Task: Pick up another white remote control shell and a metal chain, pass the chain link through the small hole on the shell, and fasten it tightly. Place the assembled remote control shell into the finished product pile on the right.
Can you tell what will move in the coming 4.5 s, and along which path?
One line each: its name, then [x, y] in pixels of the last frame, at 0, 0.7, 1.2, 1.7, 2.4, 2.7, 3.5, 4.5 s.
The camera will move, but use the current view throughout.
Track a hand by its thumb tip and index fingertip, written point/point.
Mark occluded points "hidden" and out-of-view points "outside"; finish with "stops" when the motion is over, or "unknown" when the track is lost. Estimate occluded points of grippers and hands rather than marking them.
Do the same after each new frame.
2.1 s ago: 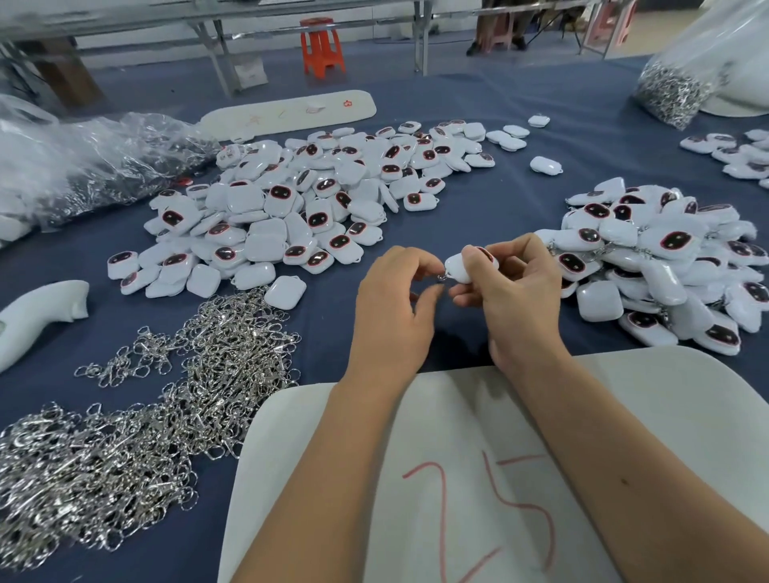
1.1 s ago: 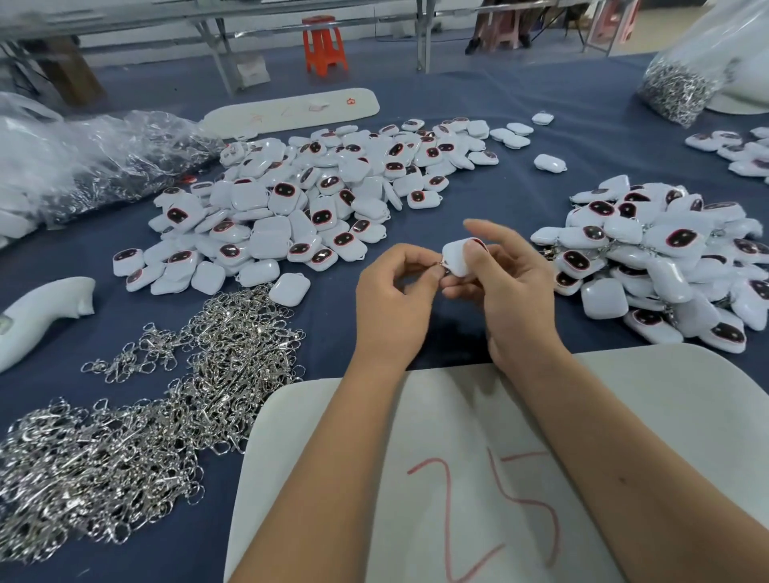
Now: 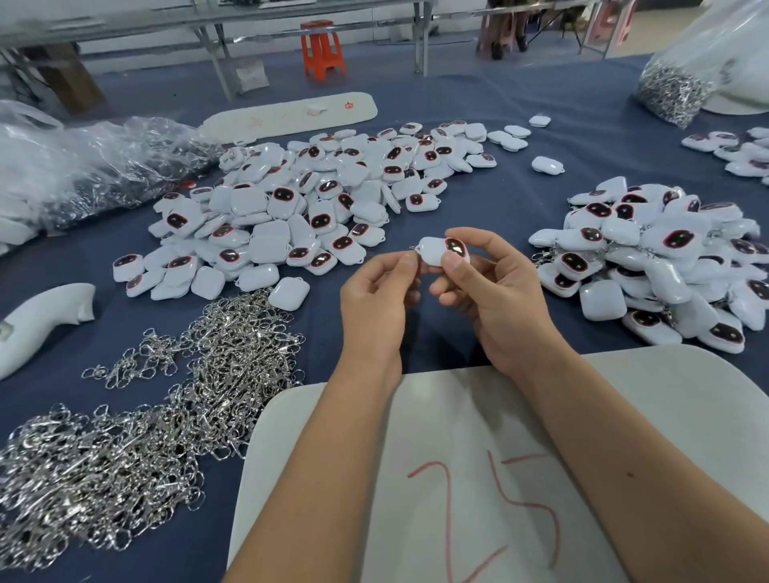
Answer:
white remote shell: [441, 251] [436, 268] [439, 254] [442, 264] [439, 261] [451, 257] hidden [517, 227]
metal chain clasp: [415, 251] [412, 277] [411, 254] [406, 259] [398, 266] [410, 267] hidden hidden
white remote shell: [288, 293] [288, 293] [288, 293] [288, 293] [288, 293] [288, 293] [288, 293] [346, 285]
left hand: [409, 262]/[418, 261] [394, 283]/[407, 285] [407, 264]/[417, 260] [394, 276]/[407, 278] [400, 267]/[404, 263] [411, 271]/[417, 265] [424, 271]/[440, 265] [301, 294]/[291, 298]
right hand: [445, 257]/[445, 240] [431, 275]/[442, 257] [441, 263]/[441, 241] [442, 266]/[445, 248] [441, 265]/[440, 247] [457, 256]/[454, 243] [472, 263]/[466, 234] [327, 292]/[315, 290]

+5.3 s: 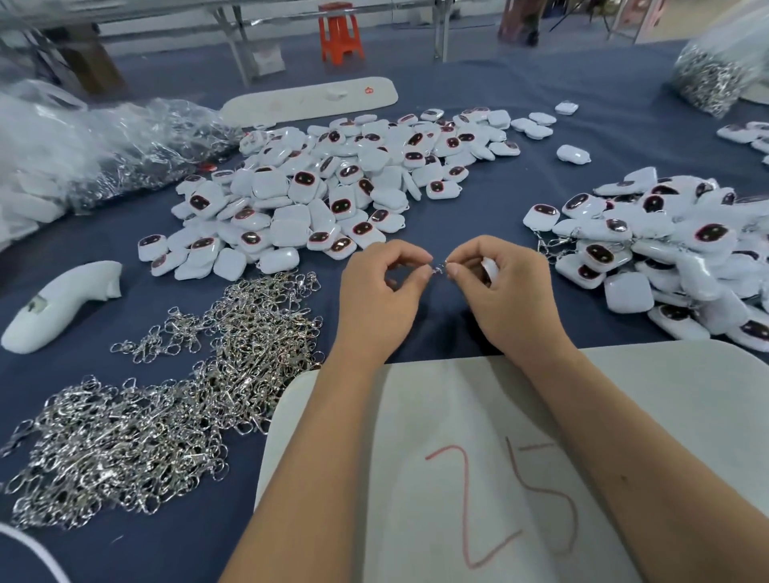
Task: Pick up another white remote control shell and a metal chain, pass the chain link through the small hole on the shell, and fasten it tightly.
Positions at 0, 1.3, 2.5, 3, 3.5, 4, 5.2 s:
left hand: [424, 269]/[434, 264] [437, 269]/[446, 272] [438, 273]/[441, 275] [438, 269]/[445, 271] [440, 266]/[448, 272] [435, 273]/[447, 277] [438, 266]/[445, 269]

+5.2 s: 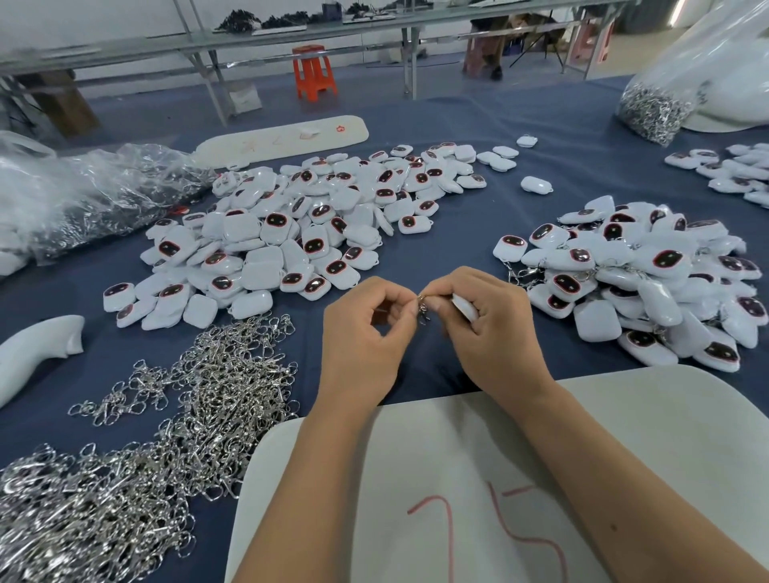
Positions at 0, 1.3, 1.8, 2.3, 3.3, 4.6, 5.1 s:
white remote shell: [465, 307] [456, 298] [468, 304] [468, 306] [462, 302] [446, 277] [442, 283]
metal chain clasp: [423, 310] hidden hidden [445, 330] [446, 322] [425, 301] [411, 286]
left hand: [411, 305]/[418, 308] [421, 324]/[430, 330] [436, 333]/[446, 337] [430, 335]/[438, 340] [436, 309]/[439, 316] [416, 295]/[416, 285] [406, 296]/[408, 287]
right hand: [435, 297]/[428, 305] [450, 275]/[456, 274] [456, 280]/[454, 290] [455, 285]/[453, 295] [455, 273]/[462, 292] [443, 289]/[441, 258] [430, 293]/[433, 270]

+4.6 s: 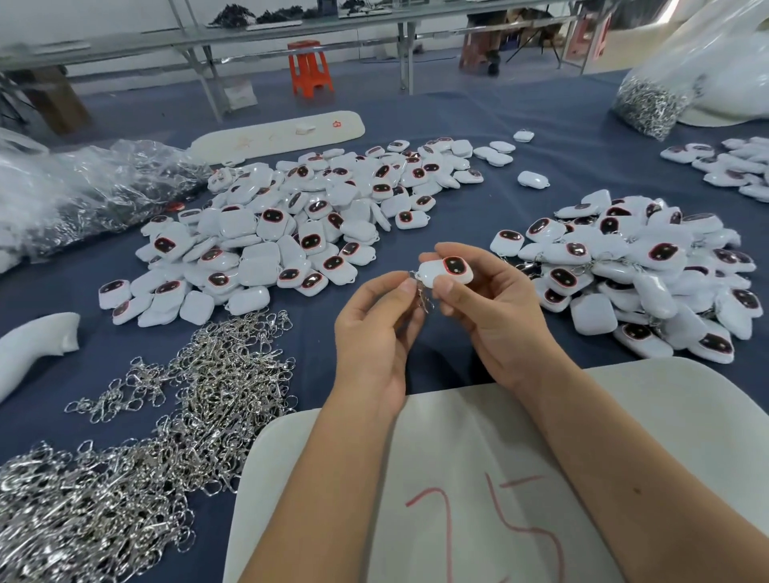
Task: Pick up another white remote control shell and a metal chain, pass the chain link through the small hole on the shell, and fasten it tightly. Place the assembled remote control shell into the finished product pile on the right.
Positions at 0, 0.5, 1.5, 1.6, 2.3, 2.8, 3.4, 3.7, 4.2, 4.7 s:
white remote shell: [443, 272] [439, 278] [440, 272] [438, 275] [444, 274] [552, 239] hidden hidden hidden hidden
metal chain clasp: [423, 296] [409, 280] [416, 291] [413, 299] [411, 283] [516, 245] hidden hidden hidden hidden
white remote shell: [258, 272] [258, 272] [258, 272] [258, 272] [258, 272] [258, 272] [258, 272] [258, 272] [258, 272] [332, 306]
metal chain clasp: hidden hidden hidden hidden hidden hidden hidden hidden [257, 320] [303, 320]
left hand: [413, 290]/[413, 280] [404, 290]/[405, 282] [411, 283]/[419, 279] [407, 286]/[417, 287] [401, 289]/[404, 282] [471, 228]/[496, 231] [395, 268]/[411, 266] [268, 296]/[282, 290] [234, 341]/[241, 322] [263, 287]/[277, 296]
right hand: [441, 283]/[439, 253] [428, 288]/[431, 264] [433, 283]/[434, 254] [431, 286]/[432, 258] [439, 283]/[440, 257] [534, 248]/[571, 220] [432, 291]/[413, 269] [313, 329]/[290, 299] [275, 316]/[257, 303] [306, 327]/[299, 307]

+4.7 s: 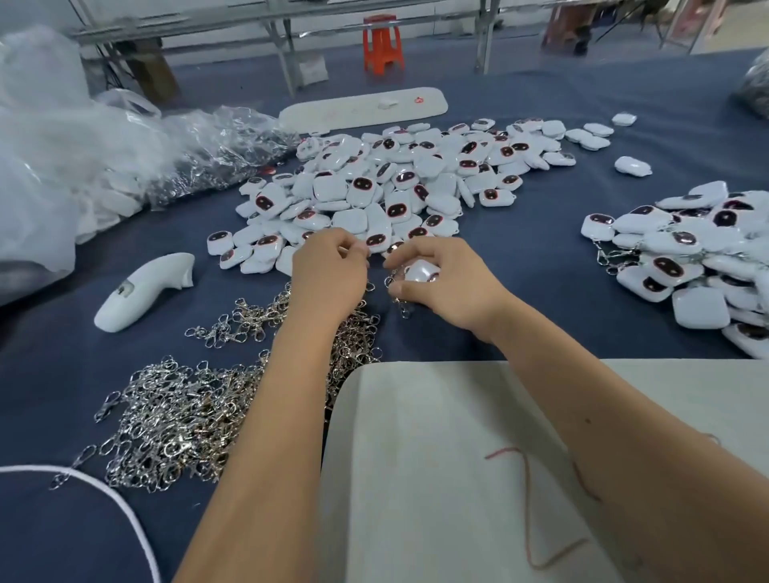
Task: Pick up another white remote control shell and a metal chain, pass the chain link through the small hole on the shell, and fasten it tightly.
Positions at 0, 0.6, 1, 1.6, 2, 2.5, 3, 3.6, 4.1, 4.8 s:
white remote shell: [419, 272] [457, 270] [503, 273] [527, 276] [539, 259] [644, 247] stops
metal chain clasp: [392, 281] [419, 277] [459, 267] [483, 268] [496, 264] hidden hidden hidden hidden hidden
metal chain clasp: [404, 305] [413, 301] [469, 297] [480, 317] [480, 317] [480, 317] [488, 298] [506, 288] [519, 280] hidden
white remote shell: [400, 249] [400, 249] [400, 249] [400, 249] [400, 249] [400, 249] [433, 265] [477, 287] [556, 242] hidden
left hand: [358, 246]/[369, 256] [416, 249]/[426, 266] [442, 263]/[447, 255] [456, 262]/[465, 253] [475, 270]/[481, 260] [472, 261]/[482, 250] [423, 276]/[415, 252] [478, 303]/[472, 265] [510, 292]/[522, 274] [501, 291]/[504, 286]
right hand: [394, 288]/[389, 269] [426, 275]/[424, 268] [468, 282]/[465, 269] [495, 283]/[497, 272] [524, 275]/[529, 239] [550, 264]/[546, 231] [469, 291]/[481, 298] [496, 295]/[477, 258] [571, 228]/[559, 262] [554, 270]/[558, 257]

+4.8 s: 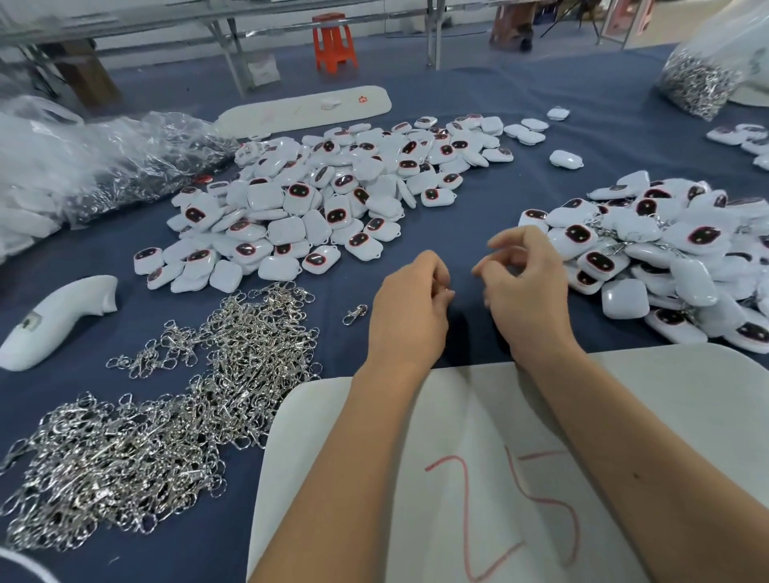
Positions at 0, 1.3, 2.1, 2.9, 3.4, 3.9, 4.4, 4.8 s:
metal chain clasp: hidden [451, 268] hidden [442, 280] [448, 280] [441, 277] [442, 278] [450, 267]
left hand: [442, 292]/[442, 288] [439, 275]/[447, 276] [447, 273]/[449, 280] [434, 267]/[439, 274] [437, 270]/[445, 271] [430, 272]/[439, 276] [428, 272]/[439, 274] [434, 264]/[449, 269]
right hand: [490, 268]/[492, 256] [459, 270]/[449, 267] [466, 274]/[458, 274] [452, 268]/[449, 274] [453, 267]/[448, 269] [450, 270]/[444, 268] [450, 271]/[443, 271] [459, 264]/[454, 265]

